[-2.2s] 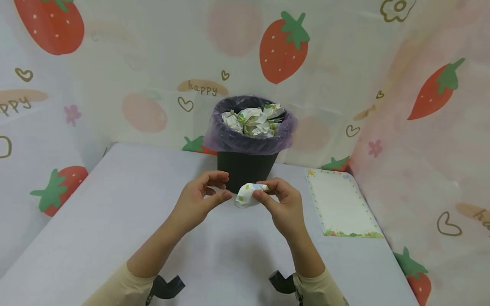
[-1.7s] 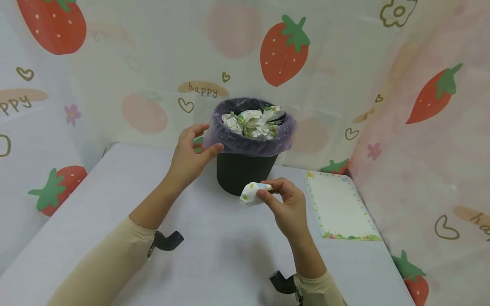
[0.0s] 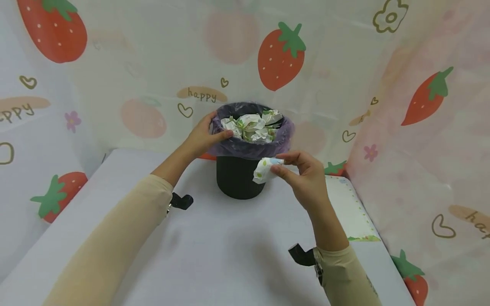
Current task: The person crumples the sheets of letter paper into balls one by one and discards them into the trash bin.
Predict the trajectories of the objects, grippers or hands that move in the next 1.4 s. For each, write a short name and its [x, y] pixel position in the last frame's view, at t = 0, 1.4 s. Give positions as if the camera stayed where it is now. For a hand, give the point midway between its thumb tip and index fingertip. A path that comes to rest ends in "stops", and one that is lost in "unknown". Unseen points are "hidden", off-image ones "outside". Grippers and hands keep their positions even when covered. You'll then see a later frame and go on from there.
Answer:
crumpled letter paper ball: [266, 169] [247, 98]
right hand: [270, 163] [242, 94]

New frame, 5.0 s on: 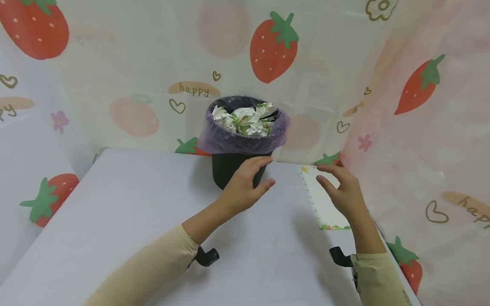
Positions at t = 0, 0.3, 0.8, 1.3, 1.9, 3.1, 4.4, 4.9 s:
letter paper with decorated border: [328, 200] [328, 200] [328, 200] [335, 196] [335, 199] [311, 213] [295, 236] [287, 236]
left hand: [268, 170] [281, 181] [282, 188] [282, 192] [282, 197] [282, 203] [267, 217] [256, 230]
right hand: [310, 172] [317, 178] [324, 194] [324, 207] [322, 210] [300, 225] [300, 201] [300, 201]

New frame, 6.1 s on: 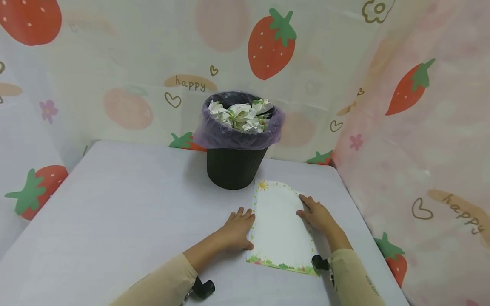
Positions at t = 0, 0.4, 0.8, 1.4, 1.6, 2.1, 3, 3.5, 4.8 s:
letter paper with decorated border: [280, 226] [281, 223] [284, 223] [289, 218] [289, 215] [275, 187] [241, 184] [230, 183] [234, 190]
left hand: [251, 226] [251, 225] [252, 225] [252, 204] [252, 198] [233, 181] [222, 175] [218, 172] [227, 180]
right hand: [292, 198] [297, 194] [303, 197] [310, 198] [312, 196] [305, 183] [259, 167] [245, 173] [235, 188]

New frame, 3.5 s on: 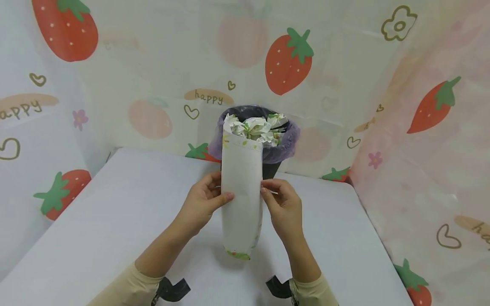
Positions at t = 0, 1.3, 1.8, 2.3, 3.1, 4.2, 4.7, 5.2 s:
letter paper with decorated border: [242, 194] [246, 202] [255, 209] [250, 212] [239, 226] [236, 228] [238, 232] [245, 221]
left hand: [231, 182] [239, 191] [247, 203] [242, 201] [238, 204] [233, 193] [242, 202] [240, 209]
right hand: [257, 185] [247, 200] [253, 197] [243, 197] [240, 209] [235, 203] [242, 207] [242, 206]

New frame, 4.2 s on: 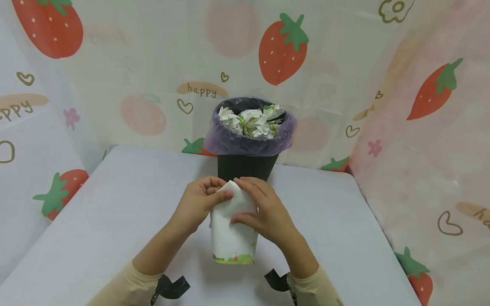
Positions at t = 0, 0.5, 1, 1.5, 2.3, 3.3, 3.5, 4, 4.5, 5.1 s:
letter paper with decorated border: [233, 224] [234, 227] [241, 216] [238, 227] [228, 221] [233, 210] [238, 211] [236, 210] [235, 227] [233, 225]
left hand: [229, 188] [238, 197] [236, 205] [234, 210] [234, 210] [228, 199] [234, 213] [237, 202] [236, 218] [237, 211]
right hand: [232, 199] [239, 203] [239, 201] [238, 218] [235, 210] [235, 208] [239, 207] [239, 199] [243, 215] [234, 210]

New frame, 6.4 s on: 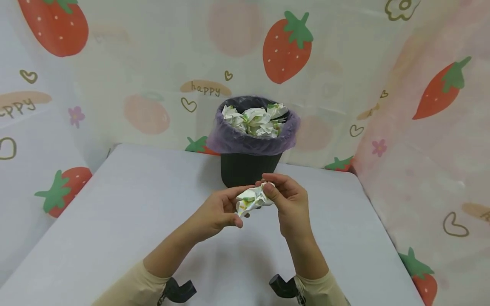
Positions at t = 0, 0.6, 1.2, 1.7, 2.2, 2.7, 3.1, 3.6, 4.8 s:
letter paper with decorated border: [253, 199] [244, 197] [236, 191] [241, 197] [246, 199] [242, 192] [236, 194] [239, 193] [235, 193]
left hand: [246, 200] [245, 189] [234, 185] [239, 183] [243, 196] [243, 188] [238, 187] stops
right hand: [258, 180] [247, 183] [230, 195] [233, 197] [244, 192] [243, 188] [236, 201] [239, 195] [243, 200]

